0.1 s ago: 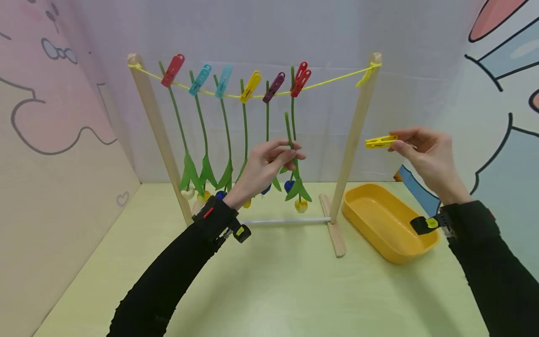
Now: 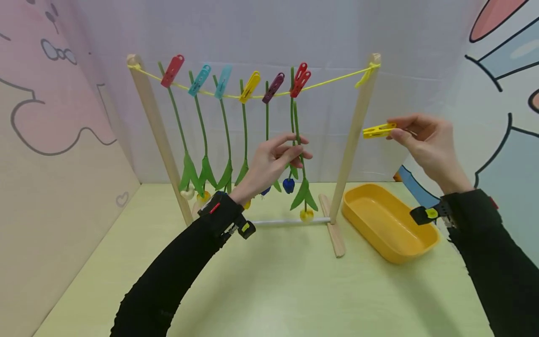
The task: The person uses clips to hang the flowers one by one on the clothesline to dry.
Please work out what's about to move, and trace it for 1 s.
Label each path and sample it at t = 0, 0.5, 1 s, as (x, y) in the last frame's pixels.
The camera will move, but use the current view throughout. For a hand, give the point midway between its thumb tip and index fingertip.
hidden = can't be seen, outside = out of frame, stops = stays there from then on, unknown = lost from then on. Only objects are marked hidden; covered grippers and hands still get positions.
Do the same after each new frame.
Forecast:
yellow artificial tulip: (302, 167) (316, 145) hidden
yellow clothespin: (379, 131) (354, 93) hidden
left hand: (303, 147) (321, 122) unknown
right hand: (387, 127) (366, 88) unknown

